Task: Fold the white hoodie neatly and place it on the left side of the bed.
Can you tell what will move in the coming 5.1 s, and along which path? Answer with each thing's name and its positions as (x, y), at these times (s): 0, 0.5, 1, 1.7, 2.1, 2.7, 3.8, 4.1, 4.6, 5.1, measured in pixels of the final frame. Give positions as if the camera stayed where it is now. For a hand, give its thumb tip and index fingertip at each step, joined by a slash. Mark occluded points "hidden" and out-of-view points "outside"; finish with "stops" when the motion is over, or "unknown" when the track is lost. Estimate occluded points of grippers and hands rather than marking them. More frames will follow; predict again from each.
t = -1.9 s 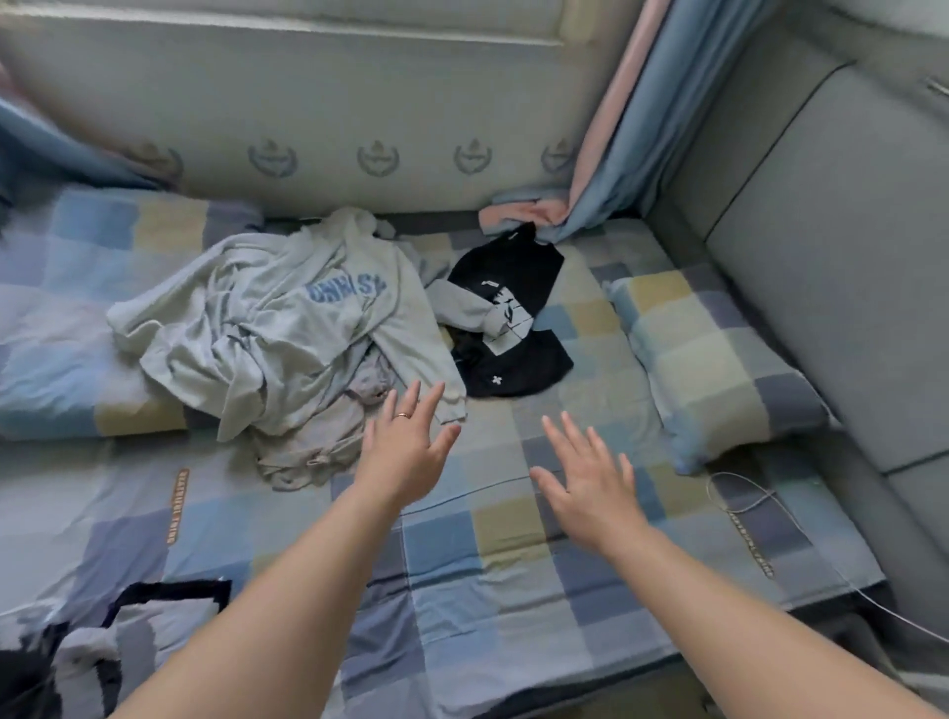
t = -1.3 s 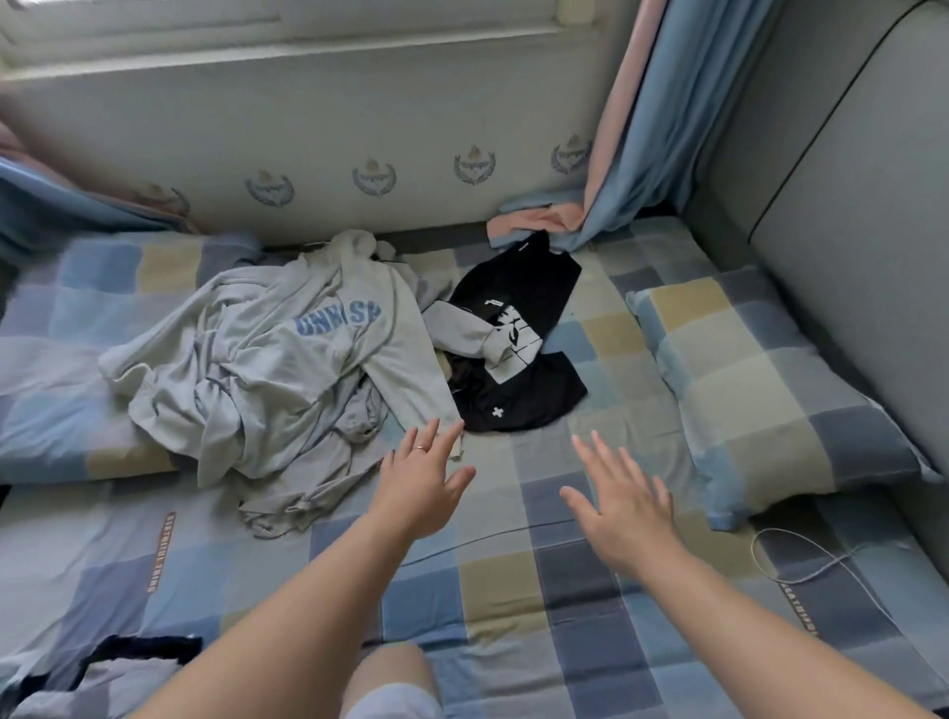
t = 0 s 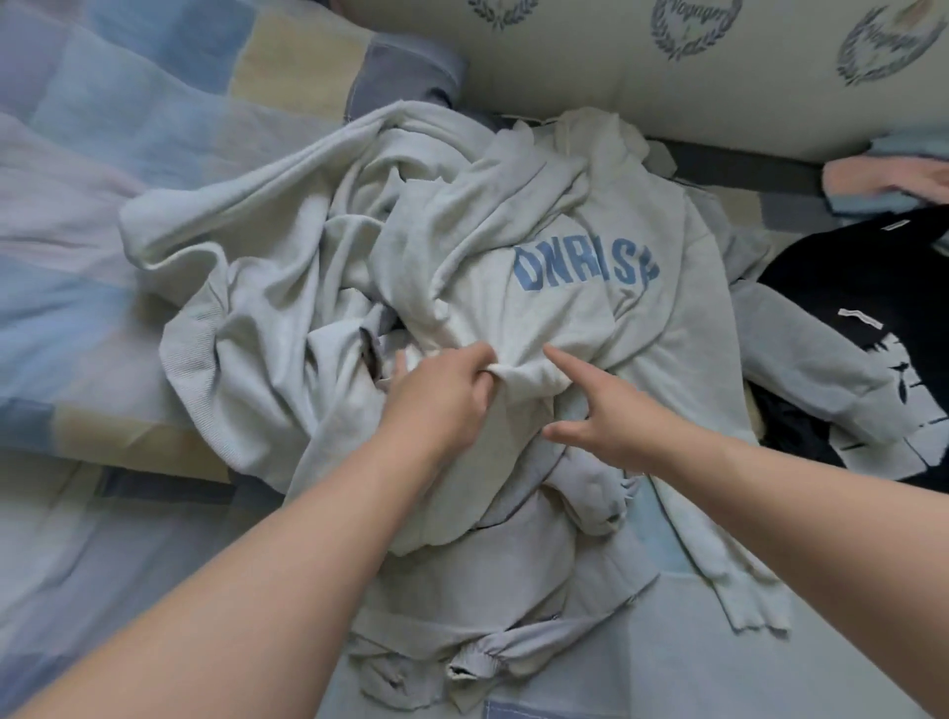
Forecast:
off-white zip hoodie with blue lettering: (541, 319) (897, 692) hidden hidden hidden hidden hidden hidden hidden hidden
right hand: (543, 425)/(544, 342) outside unknown

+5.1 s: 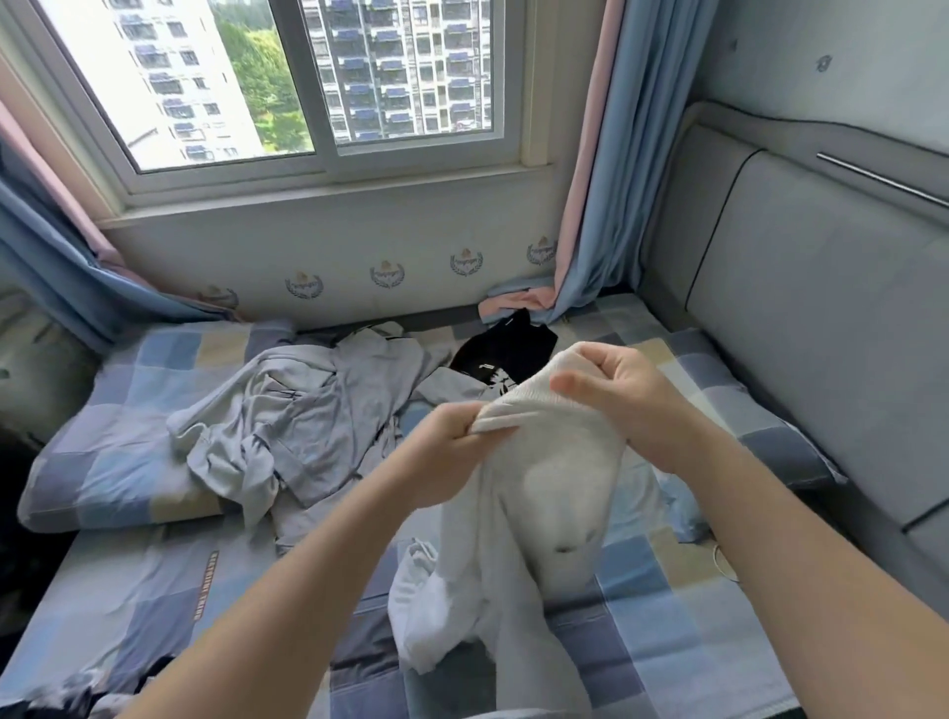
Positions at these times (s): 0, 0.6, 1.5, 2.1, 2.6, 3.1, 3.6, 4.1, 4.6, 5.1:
off-white zip hoodie with blue lettering: (516, 526) (490, 540) (504, 549) (574, 568) (521, 568) (558, 547) (599, 549) (461, 562) (519, 557) (524, 537)
left hand: (517, 421)/(511, 445) (490, 430)/(461, 356) (423, 397)/(392, 394) (522, 447)/(523, 483) (432, 354)/(431, 377) (479, 422)/(445, 392) (553, 484)/(525, 504) (492, 363)/(488, 420) (502, 489)/(483, 474) (434, 400)/(459, 414)
right hand: (542, 375)/(554, 390) (545, 460)/(541, 469) (571, 479)/(559, 490) (650, 425)/(669, 407) (557, 494)/(548, 510) (607, 413)/(585, 453) (653, 367)/(642, 408) (475, 548)/(475, 515) (526, 410)/(518, 438) (552, 469)/(583, 446)

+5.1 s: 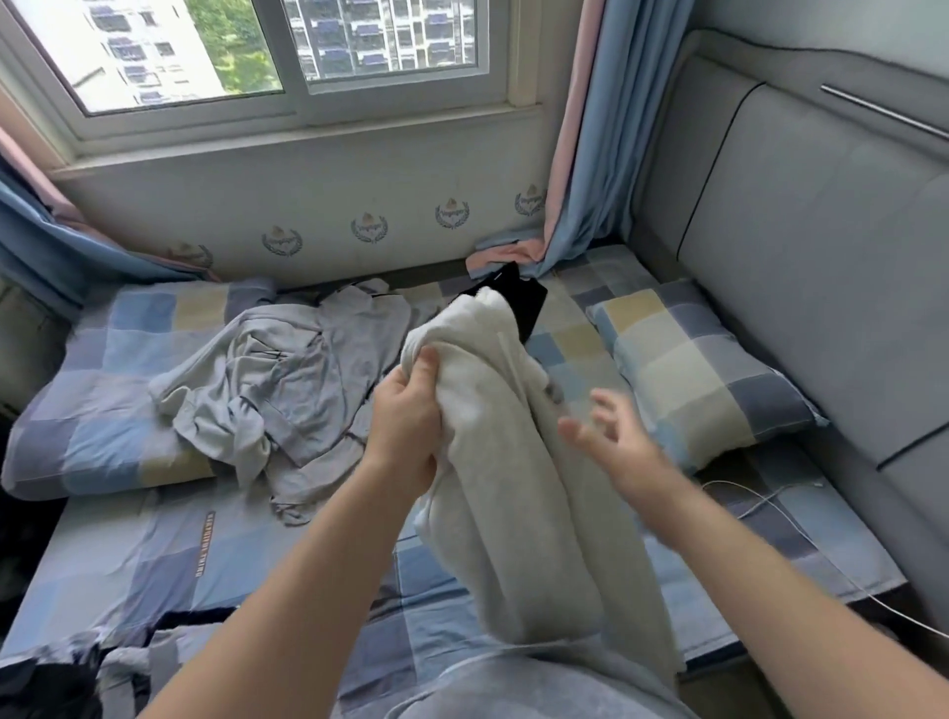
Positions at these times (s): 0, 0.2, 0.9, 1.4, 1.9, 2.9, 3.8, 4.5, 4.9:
off-white zip hoodie with blue lettering: (526, 482) (478, 477) (510, 457) (541, 481) (487, 539) (394, 513) outside (395, 415) (418, 444)
left hand: (429, 348)/(456, 362) (427, 346)/(456, 356) (500, 479)/(498, 488) (481, 395)/(482, 425) (436, 370)/(416, 394) (91, 299)/(72, 347) unknown
right hand: (555, 413)/(583, 392) (490, 487)/(487, 499) (552, 310)/(546, 321) (627, 297)/(593, 304) (472, 434)/(466, 434) (413, 250)/(448, 286) unknown

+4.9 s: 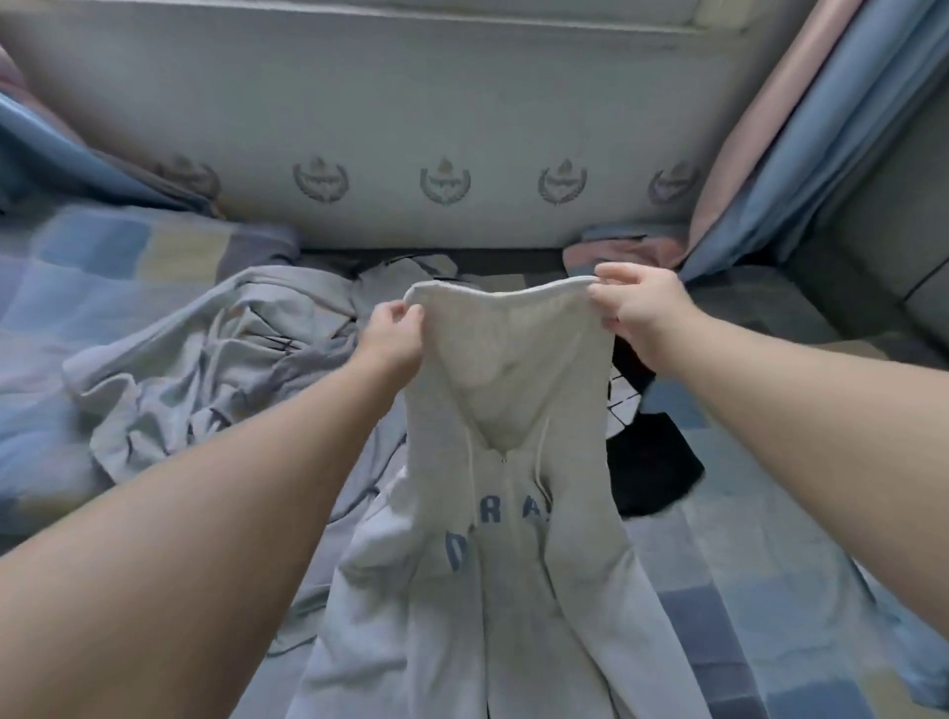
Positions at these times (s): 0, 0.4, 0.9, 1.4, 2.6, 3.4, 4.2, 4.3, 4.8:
off-white zip hoodie with blue lettering: (501, 556) (506, 614) (506, 614) (499, 668) (495, 684) (489, 714) (482, 680) (481, 684) (495, 688)
left hand: (418, 305)/(417, 309) (503, 511)/(479, 466) outside outside outside outside outside outside outside
right hand: (584, 298)/(588, 276) (586, 508)/(596, 456) outside outside outside outside outside outside outside

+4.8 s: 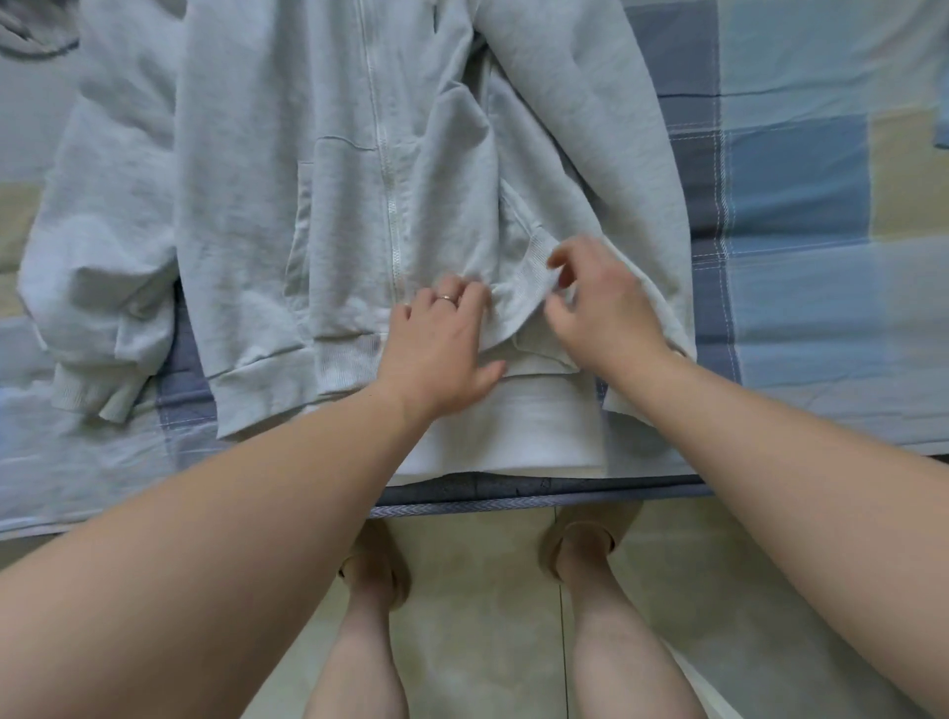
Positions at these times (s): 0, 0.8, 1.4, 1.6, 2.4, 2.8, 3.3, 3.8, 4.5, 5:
off-white zip hoodie with blue lettering: (374, 141) (381, 120) (396, 127) (393, 131) (333, 156) (279, 146) (198, 101) outside outside outside
left hand: (492, 358)/(477, 302) (427, 354)/(435, 338) (502, 329)/(527, 325) (493, 364)/(514, 353) (272, 413)/(257, 360) (137, 426)/(151, 394) (58, 269)/(49, 293) outside outside outside
right hand: (554, 293)/(558, 259) (686, 331)/(693, 349) (700, 331)/(693, 326) (693, 338)/(682, 324) (412, 384)/(379, 327) (329, 406)/(311, 364) (171, 272)/(172, 279) outside outside outside

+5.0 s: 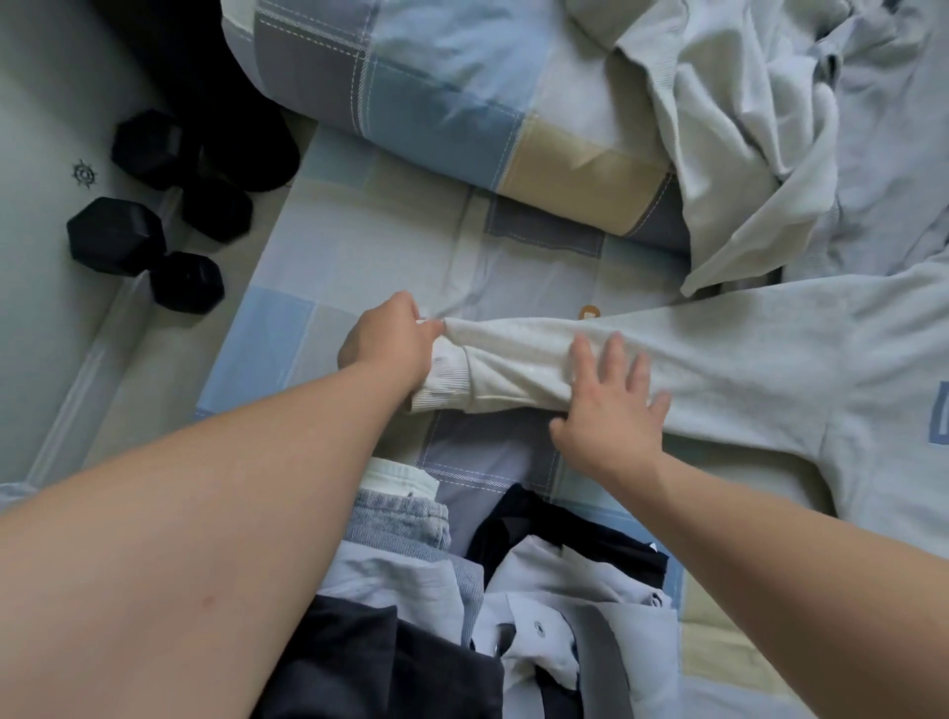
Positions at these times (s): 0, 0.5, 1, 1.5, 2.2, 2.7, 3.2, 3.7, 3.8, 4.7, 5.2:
off-white zip hoodie with blue lettering: (875, 393) outside outside outside outside outside outside outside outside outside outside
left hand: (435, 314)/(411, 325) (659, 415)/(645, 383) outside outside outside outside outside outside outside outside outside
right hand: (563, 422)/(581, 338) (737, 485)/(734, 417) outside outside outside outside outside outside outside outside outside

